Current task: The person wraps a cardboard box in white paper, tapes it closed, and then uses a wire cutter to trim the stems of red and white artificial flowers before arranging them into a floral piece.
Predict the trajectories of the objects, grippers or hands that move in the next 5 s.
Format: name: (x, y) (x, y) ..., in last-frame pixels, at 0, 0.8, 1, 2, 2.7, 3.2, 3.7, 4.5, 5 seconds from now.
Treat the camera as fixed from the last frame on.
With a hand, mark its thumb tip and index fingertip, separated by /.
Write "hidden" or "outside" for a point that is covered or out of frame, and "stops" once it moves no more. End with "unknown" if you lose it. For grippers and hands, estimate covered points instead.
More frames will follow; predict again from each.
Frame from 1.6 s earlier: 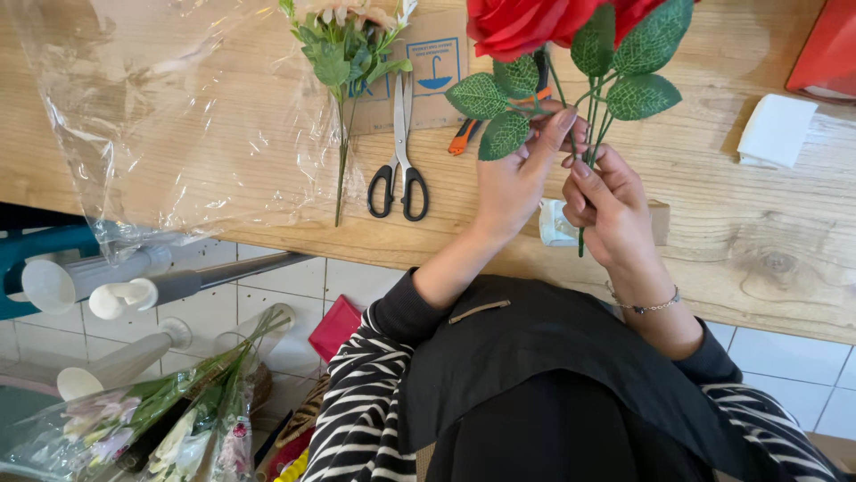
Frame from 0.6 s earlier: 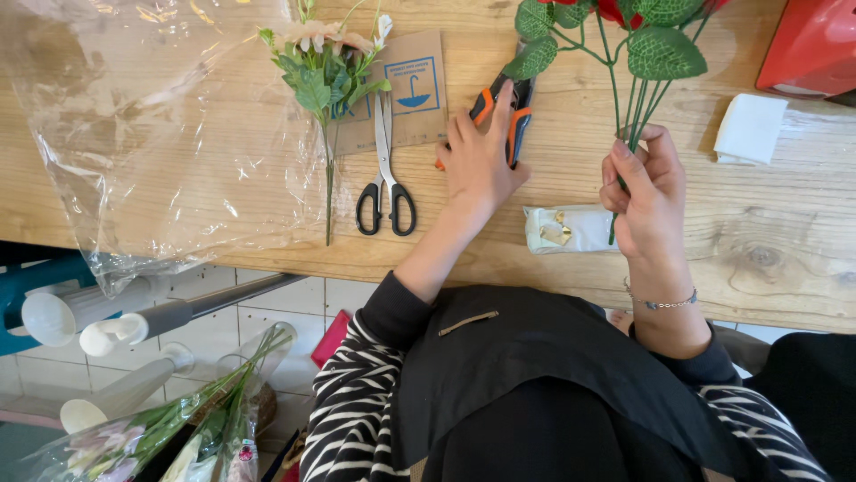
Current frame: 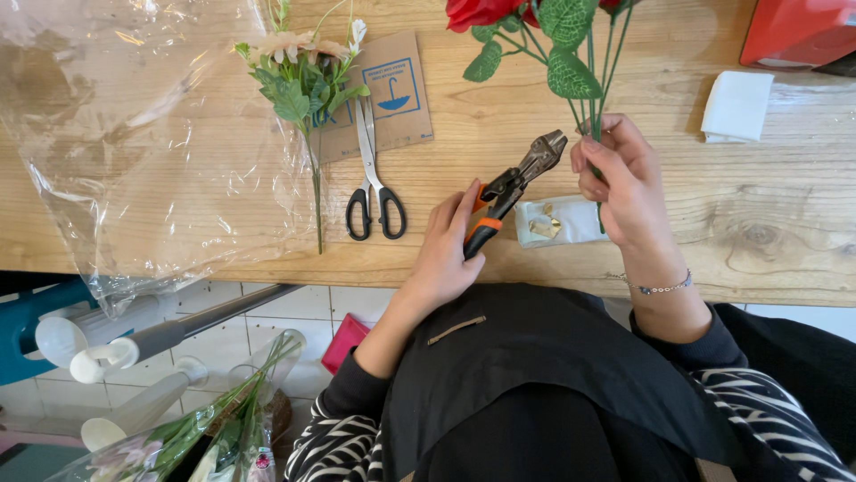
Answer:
bunch of red artificial roses: (575, 54) (526, 60) (512, 61) (361, 139) (338, 186) (359, 131) (371, 123) (373, 94) (366, 112)
orange and black wire cutter: (508, 187) (510, 189) (510, 194) (364, 343) (373, 388) (381, 356) (374, 359) (370, 352) (368, 347)
left hand: (479, 253)/(476, 179) (479, 268)/(478, 188) (479, 271)/(476, 191) (451, 326)/(429, 279) (461, 344)/(431, 307) (463, 317)/(451, 287) (459, 320)/(452, 296) (467, 317)/(434, 272) (470, 310)/(430, 262)
right hand: (589, 136)/(585, 124) (579, 144)/(561, 120) (573, 143)/(557, 117) (443, 202)/(423, 187) (433, 233)/(416, 220) (458, 192)/(443, 178) (472, 177)/(451, 166) (465, 172)/(466, 160) (466, 187)/(467, 181)

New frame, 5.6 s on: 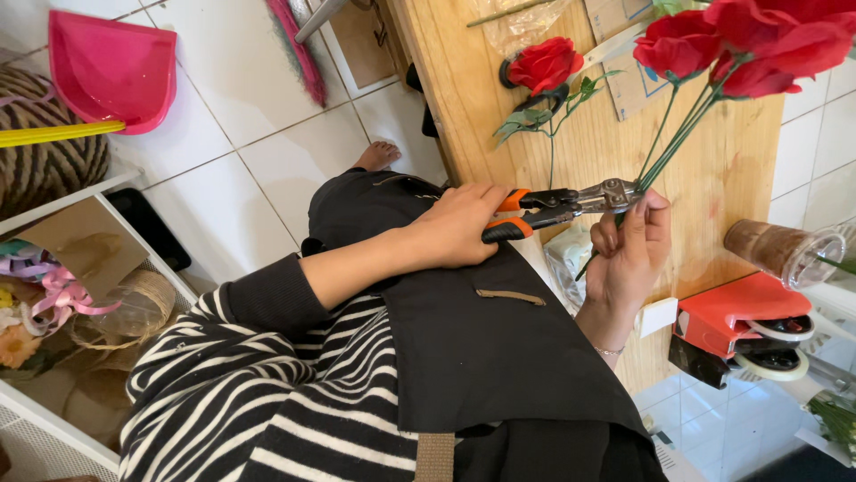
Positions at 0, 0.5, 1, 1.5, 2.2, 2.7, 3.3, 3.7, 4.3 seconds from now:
bunch of red artificial roses: (716, 80) (709, 80) (785, 122) (817, 131) (816, 151) (742, 138) (713, 134) (736, 129) (722, 123)
left hand: (491, 244)/(509, 188) (492, 243)/(504, 196) (505, 240)/(516, 210) (511, 241)/(517, 217) (512, 244)/(526, 210) (513, 246)/(529, 197) (508, 246)/(525, 187) stops
right hand: (644, 202)/(643, 199) (642, 200)/(638, 196) (693, 209)/(683, 195) (722, 221)/(722, 202) (701, 222)/(706, 217) (682, 217)/(681, 204) (669, 211)/(670, 198) (675, 213)/(680, 201) (677, 214)/(676, 198)

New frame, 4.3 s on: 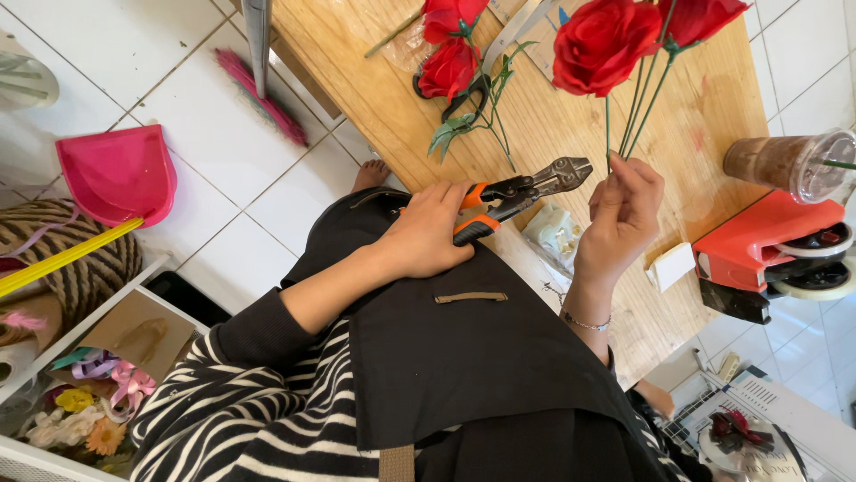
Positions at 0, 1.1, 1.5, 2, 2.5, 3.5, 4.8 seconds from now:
bunch of red artificial roses: (635, 67) (623, 69) (688, 72) (719, 82) (674, 72) (636, 56) (632, 101)
left hand: (467, 248)/(472, 184) (469, 250)/(480, 180) (466, 250)/(476, 180) (465, 249)/(474, 179) (466, 249)/(477, 178) (470, 251)/(475, 176) (448, 251)/(473, 169)
right hand: (620, 173)/(614, 158) (617, 174)/(612, 164) (628, 176)/(646, 155) (611, 175)/(638, 172) (621, 178)/(620, 182) (611, 182)/(620, 151) (598, 194)/(609, 177)

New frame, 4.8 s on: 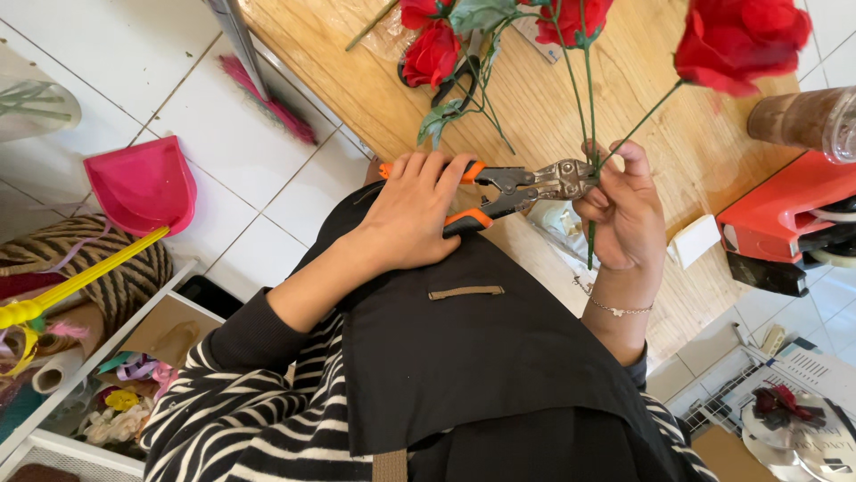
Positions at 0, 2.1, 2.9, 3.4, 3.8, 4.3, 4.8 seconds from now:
bunch of red artificial roses: (635, 67) (717, 2) (673, 15) (753, 141) (787, 314) (729, 327) (729, 327)
orange and black wire cutter: (506, 190) outside outside stops
bunch of peach artificial daisies: (372, 24) (372, 24) outside outside outside (679, 66) (604, 104)
left hand: (452, 240)/(471, 154) outside outside outside outside (596, 140)/(592, 122) (580, 186)/(583, 177)
right hand: (605, 170)/(615, 151) (640, 151)/(681, 123) (597, 133)/(613, 114) (691, 196)/(729, 164) (687, 372)/(689, 367) (656, 363)/(671, 367) (569, 215)/(545, 212)

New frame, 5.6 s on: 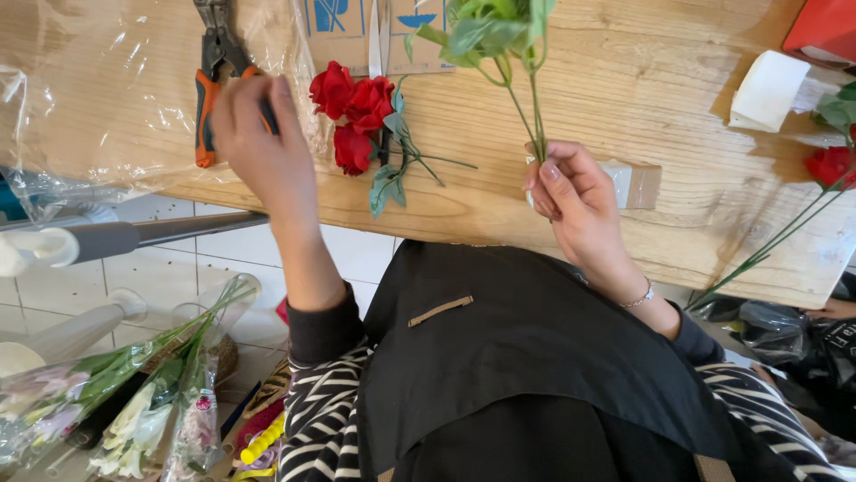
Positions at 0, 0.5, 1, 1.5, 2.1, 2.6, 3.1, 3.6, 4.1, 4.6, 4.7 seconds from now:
orange and black wire cutter: (223, 56) (224, 57) (208, 80) (520, 185) (519, 190) (514, 181) (529, 187) (527, 190) (527, 192) (523, 197) (522, 200)
bunch of peach artificial daisies: (502, 33) (544, 21) (571, 15) (577, 39) (552, 51) (580, 37) (560, 49) (545, 50) (564, 41) (597, 30) (608, 25)
leafy sprig with small peach blossoms: hidden hidden hidden hidden hidden (522, 31) (486, 56) (557, 109) stops
left hand: (280, 76)/(267, 80) (284, 112)/(196, 104) (265, 158)/(221, 124) (484, 250)/(484, 168) (485, 245)/(480, 186) (491, 246)/(483, 190) (500, 249)/(496, 184) (502, 248)/(497, 192) (504, 251)/(506, 199) (498, 253)/(505, 207) (496, 257)/(505, 210)
right hand: (547, 165)/(535, 145) (579, 152)/(553, 133) (596, 145)/(576, 123) (622, 159)/(609, 139) (621, 155)/(603, 144) (628, 143)/(621, 132) (615, 153)/(603, 146) (609, 154)/(595, 153) (616, 151)/(591, 154) (619, 156)/(605, 172) (651, 142)/(627, 151)

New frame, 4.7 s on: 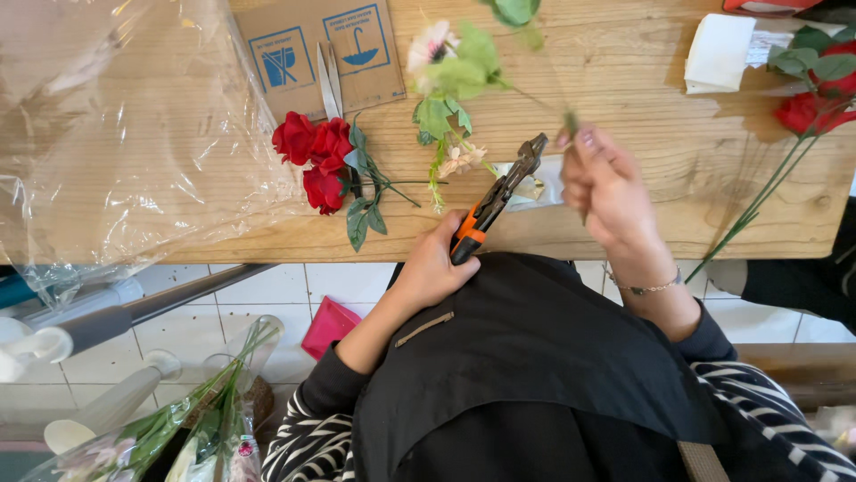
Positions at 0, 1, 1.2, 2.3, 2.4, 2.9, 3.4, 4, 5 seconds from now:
orange and black wire cutter: (494, 199) (172, 113) (183, 118) stops
bunch of peach artificial daisies: (515, 27) (691, 16) (705, 23) (762, 89) (755, 76) stops
large peach daisy stem: (455, 64) (540, 74) (544, 67) (302, 45) (314, 28) (490, 120) (512, 170) outside (467, 53)
leafy sprig with small peach blossoms: (445, 131) (445, 131) (445, 131) (445, 131) (445, 131) (445, 131) (445, 131) (444, 127) (528, 54)
left hand: (478, 260)/(478, 213) (222, 146)/(157, 152) (220, 139)/(151, 146) (402, 100)/(430, 95) (403, 109)/(423, 112) (499, 193)/(500, 217) (498, 211)/(491, 220) (449, 63)/(431, 45) (466, 149)/(476, 152)
right hand: (596, 123)/(576, 136) (668, 96)/(657, 91) (674, 105)/(663, 101) (715, 187)/(756, 160) (732, 178)/(792, 152) (486, 187)/(495, 174) (516, 197)/(524, 198) (557, 89)/(565, 79) (484, 161)/(479, 134)

